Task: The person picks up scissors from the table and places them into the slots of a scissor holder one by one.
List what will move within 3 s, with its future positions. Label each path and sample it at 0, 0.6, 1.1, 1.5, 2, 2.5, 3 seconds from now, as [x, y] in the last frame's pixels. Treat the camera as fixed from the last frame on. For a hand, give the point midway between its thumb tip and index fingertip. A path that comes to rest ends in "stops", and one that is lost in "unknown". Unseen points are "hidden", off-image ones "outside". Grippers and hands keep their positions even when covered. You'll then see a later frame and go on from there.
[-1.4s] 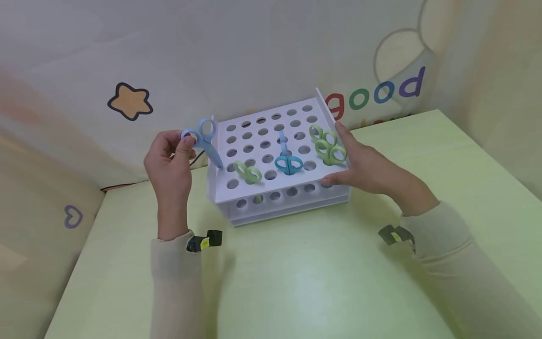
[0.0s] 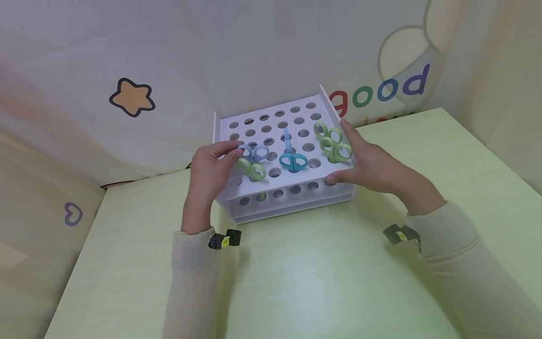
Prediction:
left hand: [246, 149] [242, 149] [244, 146] [244, 146] [242, 146] [241, 149] [255, 135]

